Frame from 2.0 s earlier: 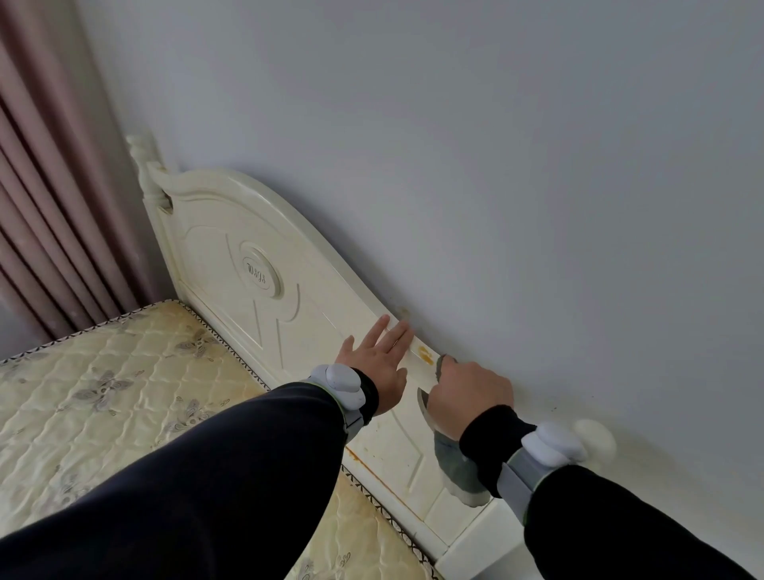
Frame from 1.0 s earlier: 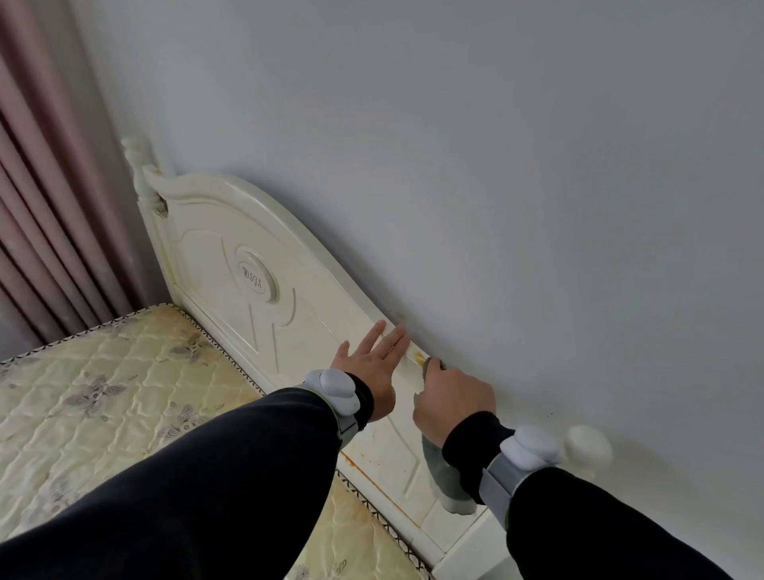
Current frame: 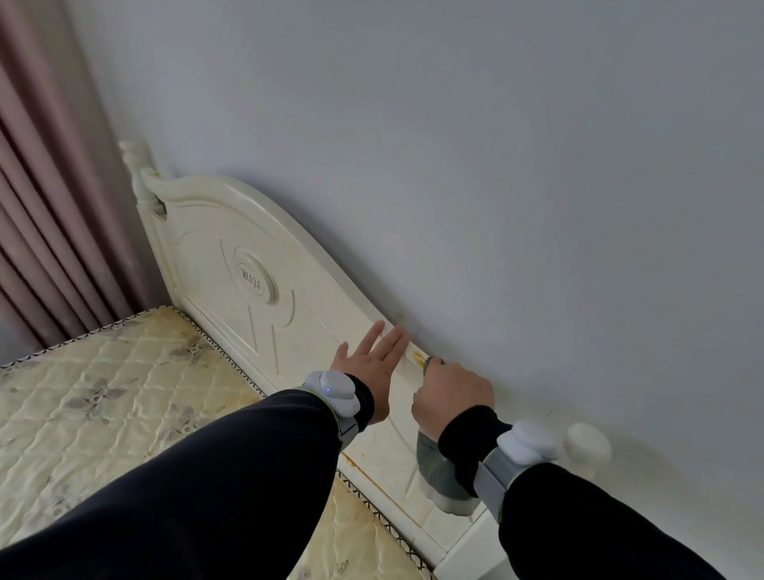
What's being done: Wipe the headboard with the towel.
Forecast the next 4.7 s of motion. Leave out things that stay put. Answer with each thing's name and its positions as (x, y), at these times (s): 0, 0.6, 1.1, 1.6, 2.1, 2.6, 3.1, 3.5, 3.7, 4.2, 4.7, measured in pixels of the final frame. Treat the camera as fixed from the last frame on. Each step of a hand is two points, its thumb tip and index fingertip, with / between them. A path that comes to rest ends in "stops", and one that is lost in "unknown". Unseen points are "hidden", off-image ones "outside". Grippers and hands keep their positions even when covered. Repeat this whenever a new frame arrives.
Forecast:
green striped towel: (436, 468) (441, 467) (433, 466) (435, 462) (427, 459) (436, 459) (423, 456) (435, 456) (418, 454) (433, 455) (433, 463)
right hand: (429, 382)/(432, 370) (430, 381)/(432, 372) (427, 384)/(429, 366) (431, 377)/(428, 365) (428, 379)/(429, 366) (430, 375)/(429, 368) (427, 376)/(423, 363) (435, 377)/(428, 366) (421, 375)/(418, 357) (426, 379)/(426, 362) (424, 380)/(424, 362)

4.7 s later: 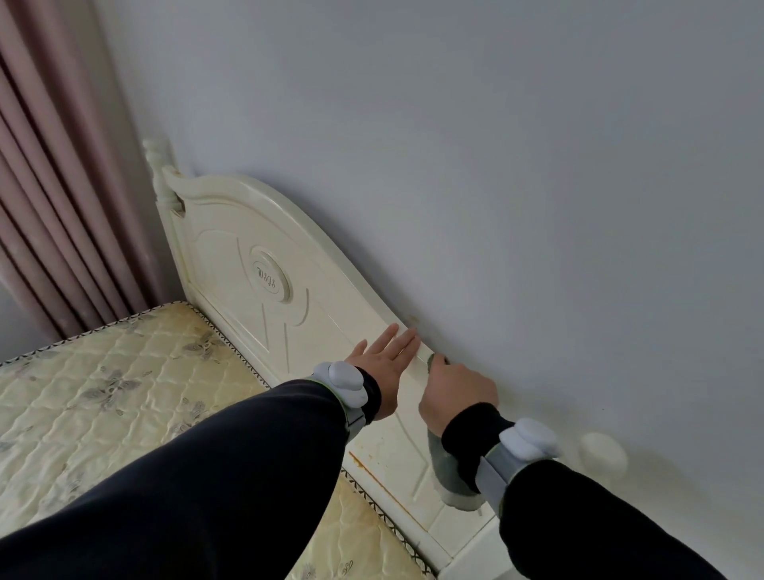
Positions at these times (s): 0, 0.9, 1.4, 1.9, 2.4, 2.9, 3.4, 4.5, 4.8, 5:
green striped towel: (444, 466) (442, 465) (442, 464) (422, 457) (443, 456) (435, 458) (440, 461) outside outside outside
left hand: (376, 382)/(417, 334) (377, 386)/(417, 335) (376, 387)/(415, 335) (377, 386)/(415, 335) (376, 384)/(416, 334) (377, 384)/(416, 334) (377, 386)/(416, 334) (368, 492)/(404, 430) (387, 553)/(425, 489) (395, 560)/(432, 497)
right hand: (437, 383)/(437, 365) (439, 388)/(442, 375) (437, 382)/(434, 371) (429, 382)/(430, 364) (444, 382)/(438, 370) (437, 380)/(433, 369) (443, 385)/(441, 371) (484, 514)/(476, 503) outside/(505, 547) outside/(520, 557)

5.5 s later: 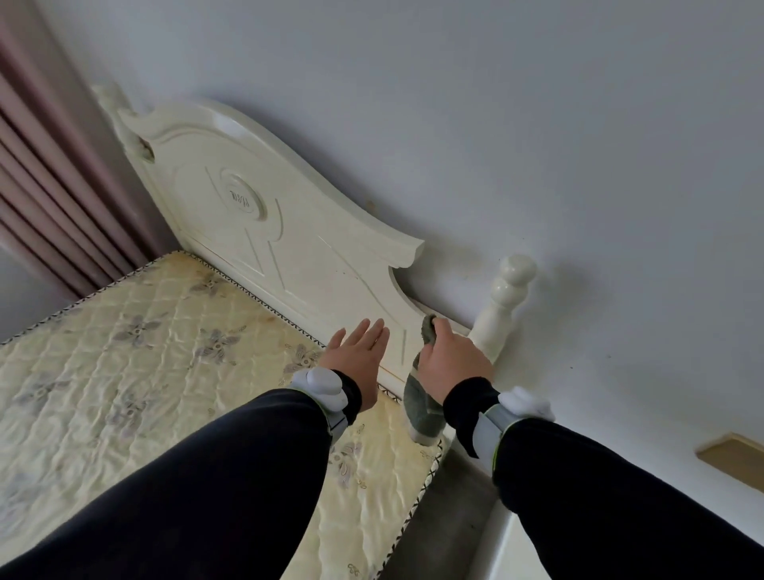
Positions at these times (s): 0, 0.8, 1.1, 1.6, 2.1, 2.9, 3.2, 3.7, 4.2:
green striped towel: (420, 403) (418, 391) (424, 378) (428, 407) (443, 432) (388, 395) (378, 358) (383, 353) (387, 363)
left hand: (367, 374)/(383, 324) (363, 357)/(384, 317) (380, 356)/(404, 319) (378, 356)/(403, 316) (375, 355)/(396, 318) (370, 328)/(380, 327) (358, 307)/(375, 283) (360, 315)/(381, 291) (369, 320)/(390, 298)
right hand: (433, 340)/(436, 322) (429, 339)/(430, 324) (433, 330)/(435, 320) (438, 351)/(439, 340) (449, 369)/(451, 371) (402, 355)/(411, 352) (391, 314)/(400, 302) (392, 294)/(395, 295) (401, 319)/(410, 301)

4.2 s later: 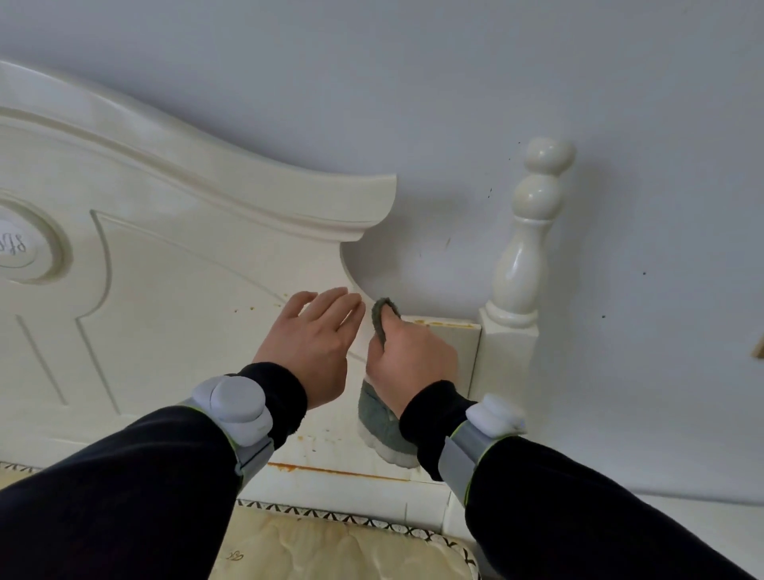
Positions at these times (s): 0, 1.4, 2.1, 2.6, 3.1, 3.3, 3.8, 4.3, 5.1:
green striped towel: (381, 419) (454, 423) (443, 417) (441, 424) (447, 424) (454, 426) (466, 440) (455, 444) (436, 426)
left hand: (326, 352)/(346, 312) (392, 354)/(385, 332) (395, 353)/(384, 333) (400, 353)/(385, 328) (405, 352)/(384, 329) (406, 353)/(385, 328) (398, 358)/(384, 331) (402, 357)/(384, 327) (392, 354)/(383, 326)
right hand: (381, 328)/(381, 301) (466, 341)/(467, 306) (464, 354)/(469, 320) (452, 369)/(462, 339) (456, 341)/(457, 318) (474, 349)/(459, 326) (471, 353)/(457, 315) (451, 355)/(443, 305) (458, 351)/(450, 308)

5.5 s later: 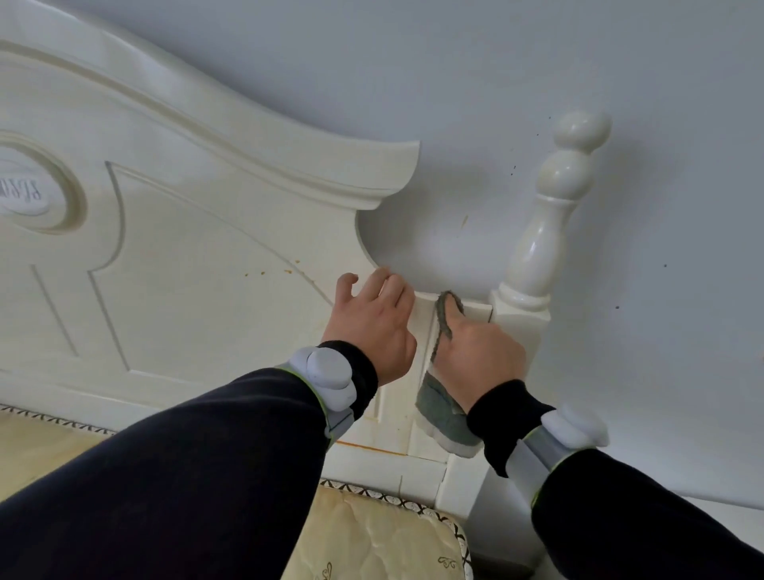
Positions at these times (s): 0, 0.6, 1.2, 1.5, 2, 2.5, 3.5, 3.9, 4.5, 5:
green striped towel: (439, 404) (313, 402) (326, 379) (314, 363) (313, 289) (286, 383) (365, 408) (381, 414) (343, 412) (356, 323)
left hand: (400, 329)/(394, 301) (224, 322)/(247, 257) (209, 308)/(226, 242) (199, 305)/(219, 242) (197, 321)/(215, 258) (197, 327)/(208, 267) (240, 344)/(267, 283) (248, 346)/(278, 285) (248, 351)/(275, 286) (254, 352)/(282, 289)
right hand: (453, 326)/(453, 280) (306, 312)/(309, 260) (320, 304)/(298, 252) (324, 295)/(307, 238) (327, 316)/(308, 266) (267, 296)/(245, 248) (366, 355)/(350, 309) (384, 372)/(368, 321) (339, 351)/(328, 302) (363, 360)/(345, 311)

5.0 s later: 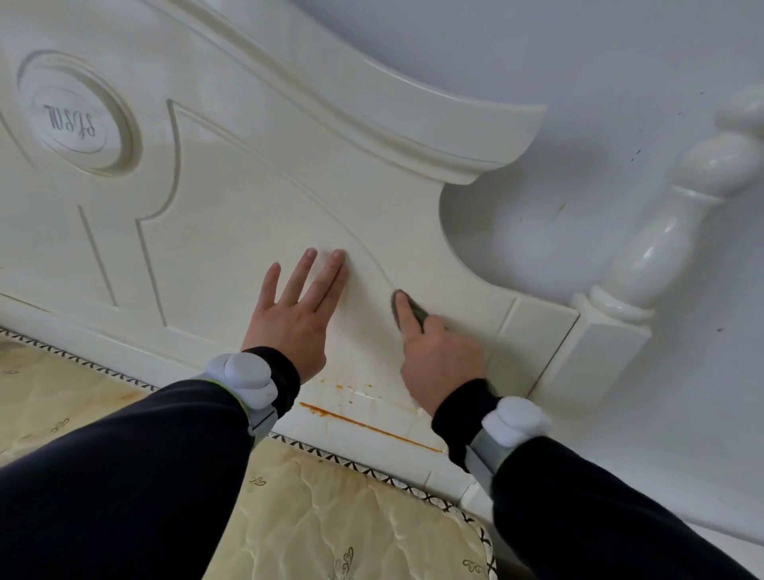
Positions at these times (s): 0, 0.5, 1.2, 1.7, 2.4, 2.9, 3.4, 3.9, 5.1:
green striped towel: (414, 310) (445, 383) (472, 402) (440, 524) (467, 552) (504, 469) (502, 458) (492, 446) (416, 445)
left hand: (302, 327)/(339, 263) (334, 327)/(365, 257) (397, 399)/(414, 342) (448, 508)/(442, 473) (473, 486)/(481, 478) (514, 397)/(512, 390) (409, 401)/(445, 338) (397, 411)/(429, 351) (369, 434)/(395, 372)
right hand: (417, 351)/(403, 295) (458, 387)/(447, 338) (479, 417)/(476, 367) (443, 481)/(443, 474) (478, 475)/(472, 484) (525, 426)/(542, 394) (528, 383)/(531, 362) (519, 388)/(525, 386) (433, 404)/(428, 384)

